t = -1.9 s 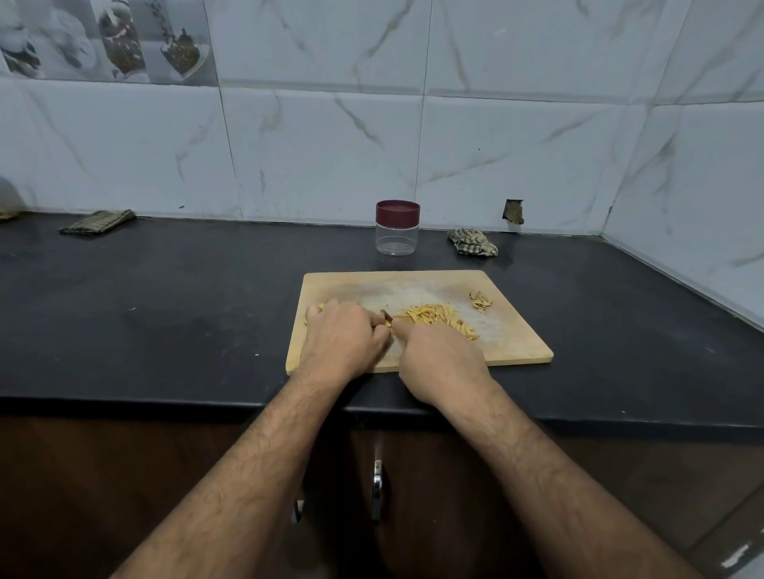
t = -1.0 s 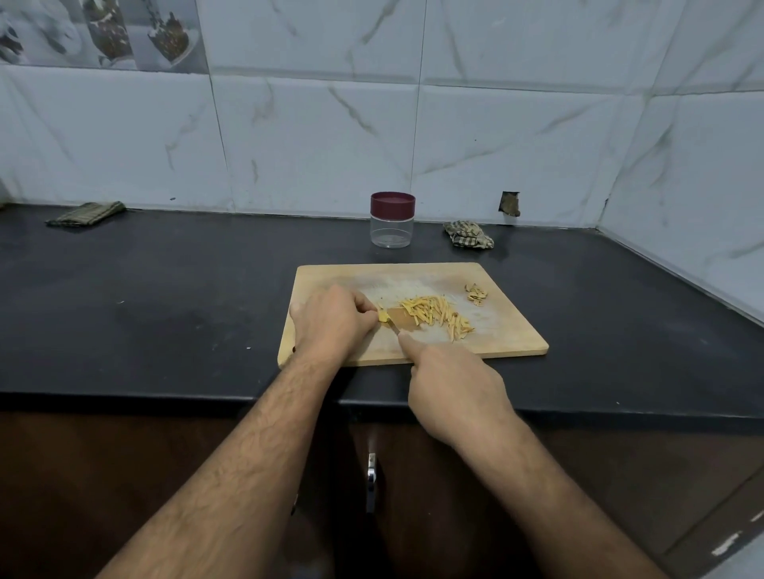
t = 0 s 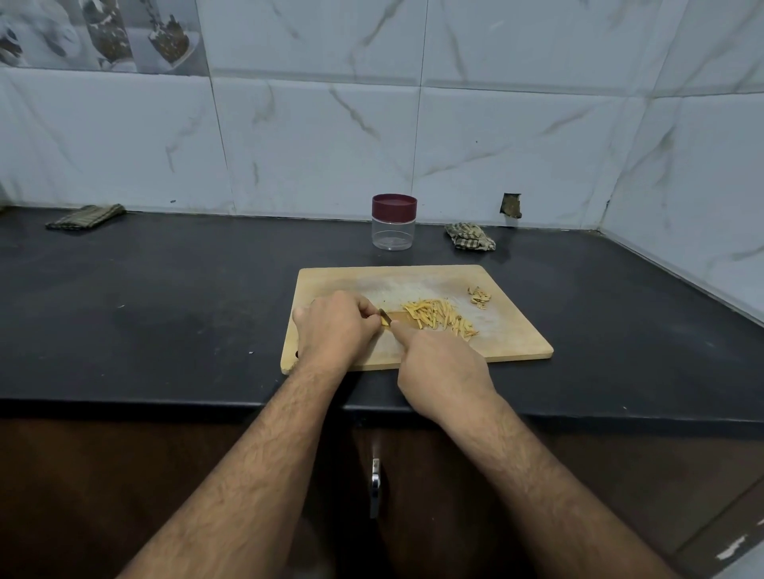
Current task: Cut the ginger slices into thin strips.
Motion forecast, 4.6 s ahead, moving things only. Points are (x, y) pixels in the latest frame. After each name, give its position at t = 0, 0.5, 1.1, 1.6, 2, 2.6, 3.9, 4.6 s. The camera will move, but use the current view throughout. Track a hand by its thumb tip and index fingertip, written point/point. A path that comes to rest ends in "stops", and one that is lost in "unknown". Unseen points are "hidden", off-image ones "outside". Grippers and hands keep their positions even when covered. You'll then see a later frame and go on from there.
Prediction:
small knife with yellow handle: (389, 320) (399, 333) (390, 320) (387, 318) (402, 329) (387, 319) (390, 324) (413, 333)
right hand: (415, 352)/(389, 313) (430, 372)/(398, 319) (414, 348)/(390, 311) (414, 348)/(384, 313) (427, 357)/(401, 315) (411, 353)/(383, 317) (421, 358)/(387, 312) (425, 352)/(409, 309)

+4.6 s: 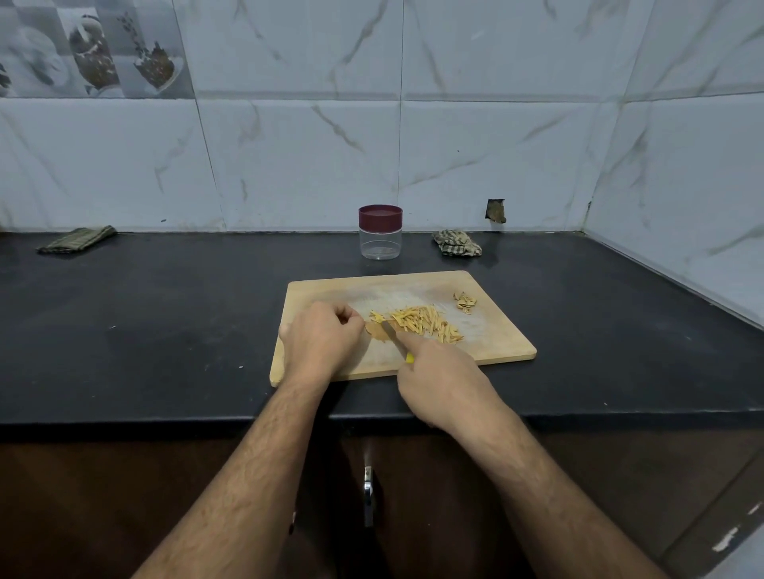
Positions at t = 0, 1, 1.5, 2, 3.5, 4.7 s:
small knife with yellow handle: (398, 340) (390, 325) (384, 318) (392, 320) (405, 341) (390, 338)
left hand: (347, 312)/(356, 326) (326, 303)/(340, 300) (320, 299)/(333, 294) (292, 287)/(298, 276) (362, 306)/(359, 330) (370, 334)/(372, 330)
right hand: (409, 358)/(393, 317) (410, 345)/(382, 301) (400, 338)/(389, 328) (404, 335)/(391, 325) (420, 362)/(403, 350) (405, 357)/(401, 353)

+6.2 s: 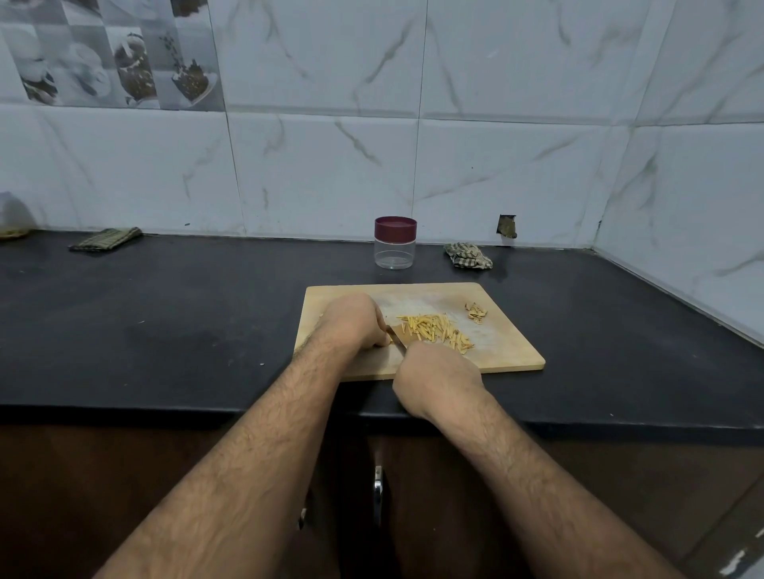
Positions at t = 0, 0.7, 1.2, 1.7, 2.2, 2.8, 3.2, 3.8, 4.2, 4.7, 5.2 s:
right hand: (414, 374)/(409, 360) (414, 373)/(411, 358) (418, 389)/(413, 373) (415, 374)/(412, 364) (409, 377)/(405, 362) (414, 385)/(411, 364) (408, 369)/(404, 358) (413, 382)/(409, 366) (410, 381)/(404, 365) (424, 392)/(418, 377) (412, 375)/(407, 366)

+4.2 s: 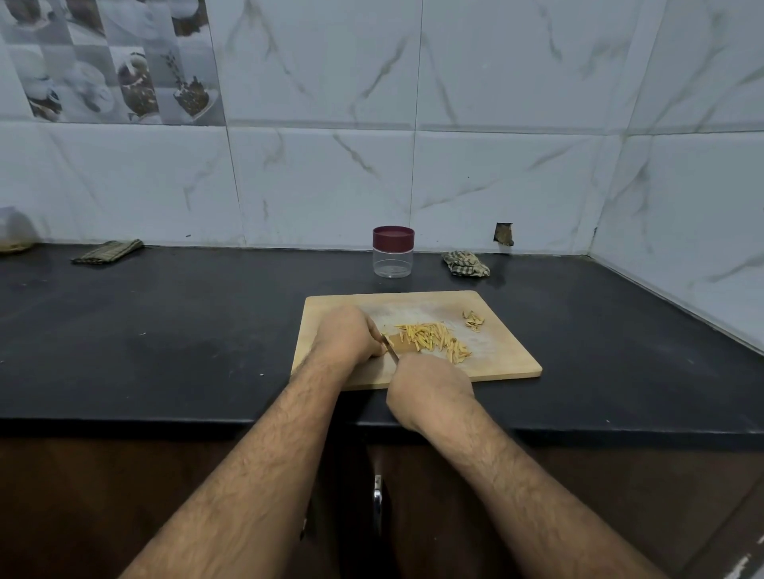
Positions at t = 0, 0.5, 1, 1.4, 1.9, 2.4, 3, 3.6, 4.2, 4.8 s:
small knife with yellow handle: (393, 352) (405, 363) (394, 354) (390, 351) (405, 360) (395, 363) (391, 349) (408, 351) stops
ginger slice: hidden hidden hidden hidden hidden hidden hidden (334, 337) (375, 336) (385, 342)
left hand: (378, 350)/(382, 345) (380, 349)/(381, 346) (379, 348)/(382, 344) (379, 349)/(383, 345) (377, 348)/(381, 347) (365, 326)/(366, 318) (335, 324)/(340, 317) (327, 330)/(331, 332) (360, 330)/(366, 336) (373, 344)/(371, 346)
right hand: (409, 390)/(403, 373) (422, 401)/(417, 385) (410, 384)/(406, 375) (404, 378)/(400, 373) (425, 391)/(417, 381) (408, 379)/(410, 384) (412, 364)/(404, 361) (418, 365)/(417, 376) stops

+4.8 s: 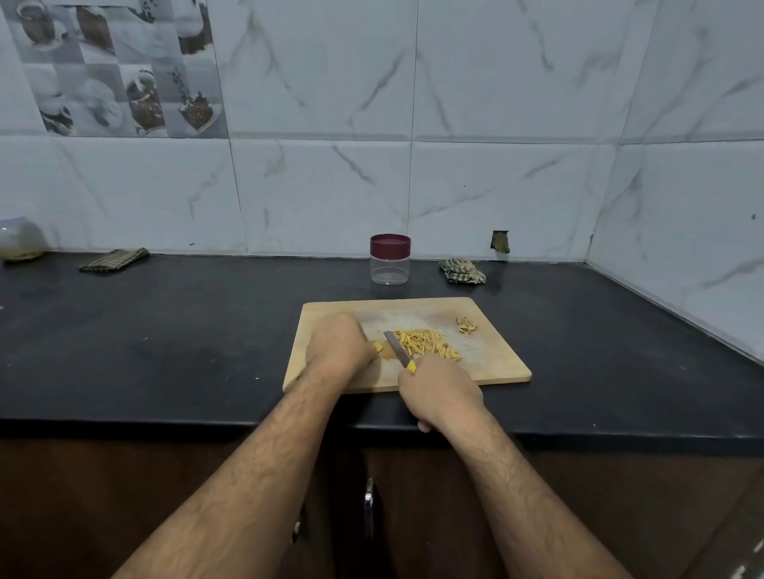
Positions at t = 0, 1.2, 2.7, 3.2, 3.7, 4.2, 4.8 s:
small knife with yellow handle: (403, 356) (398, 354) (380, 349) (394, 364) (385, 354) (380, 350) (390, 359)
left hand: (367, 349)/(364, 351) (371, 347)/(372, 332) (371, 344)/(375, 355) (370, 343)/(377, 350) (368, 345)/(376, 350) (370, 342)/(375, 349) (370, 347)/(374, 338)
right hand: (408, 367)/(409, 378) (412, 371)/(414, 377) (393, 385)/(392, 375) (409, 407)/(406, 398) (399, 384)/(396, 379) (392, 387)/(389, 381) (404, 392)/(401, 383)

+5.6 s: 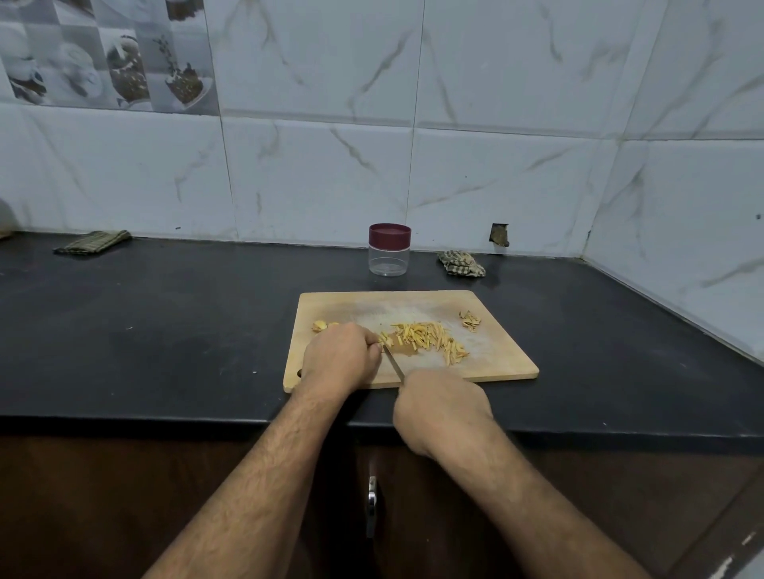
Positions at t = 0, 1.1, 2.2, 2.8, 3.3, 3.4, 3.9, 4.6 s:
small knife with yellow handle: (396, 368) (390, 359) (384, 350) (392, 352) (383, 349) (383, 349) (384, 350) (398, 359)
right hand: (417, 410)/(412, 397) (406, 399)/(400, 384) (396, 392)/(393, 382) (404, 385)/(401, 373) (399, 379)/(395, 368) (397, 378)/(394, 369) (398, 386)/(396, 374) (416, 400)/(410, 390)

